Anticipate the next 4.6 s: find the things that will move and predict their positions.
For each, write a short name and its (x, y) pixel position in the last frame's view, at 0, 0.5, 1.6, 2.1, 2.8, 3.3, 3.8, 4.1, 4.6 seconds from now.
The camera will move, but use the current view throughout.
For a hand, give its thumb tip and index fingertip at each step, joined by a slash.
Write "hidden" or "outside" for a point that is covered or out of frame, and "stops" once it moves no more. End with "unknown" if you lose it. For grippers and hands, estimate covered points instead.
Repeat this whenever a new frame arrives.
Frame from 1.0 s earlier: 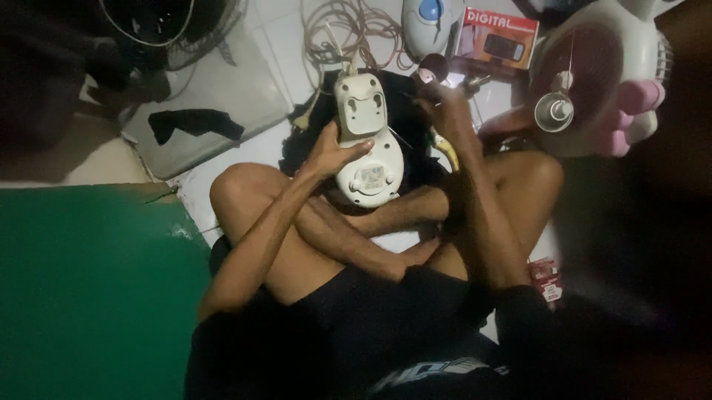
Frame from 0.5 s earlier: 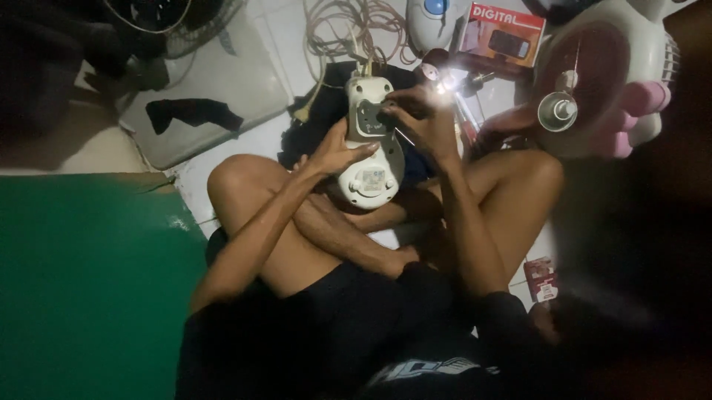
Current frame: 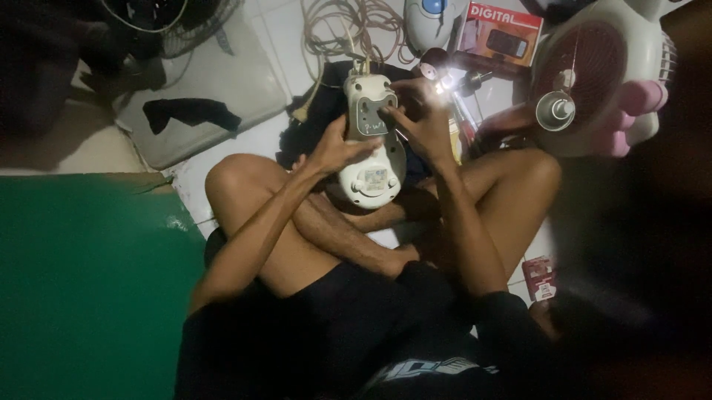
white plastic appliance body with metal plate: (370, 144) (360, 130) (366, 114) (372, 116) (359, 117) (362, 119) stops
small reddish-brown cup: (435, 61) (435, 61) (411, 82) (418, 75) (410, 101) (409, 98) (410, 102) (412, 101) hidden
left hand: (380, 143)/(371, 129) (363, 113)/(356, 112) (360, 105)/(331, 71) (376, 122)/(374, 79) (357, 110)/(341, 76) (358, 115)/(352, 80) (360, 114)/(352, 80) (362, 116)/(350, 81) (360, 116)/(357, 78)
right hand: (383, 108)/(394, 84) (451, 89)/(458, 65) (416, 116)/(416, 107) (422, 107)/(420, 92) (421, 127)/(417, 113) (415, 98)/(420, 81) (420, 106)/(422, 105) (414, 106)/(415, 104) (392, 103)/(394, 91)

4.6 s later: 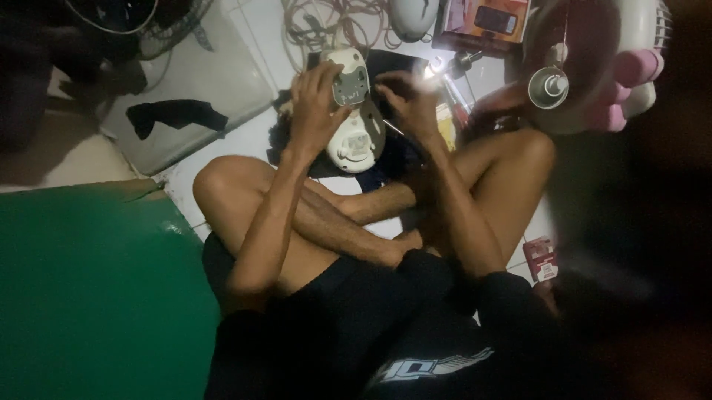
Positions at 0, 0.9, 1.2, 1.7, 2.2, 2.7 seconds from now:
right hand: (379, 92)/(380, 79) (368, 101)/(369, 88) (368, 99)/(369, 82) (384, 82)/(402, 71) (413, 90)/(417, 63) (412, 96)/(408, 96)

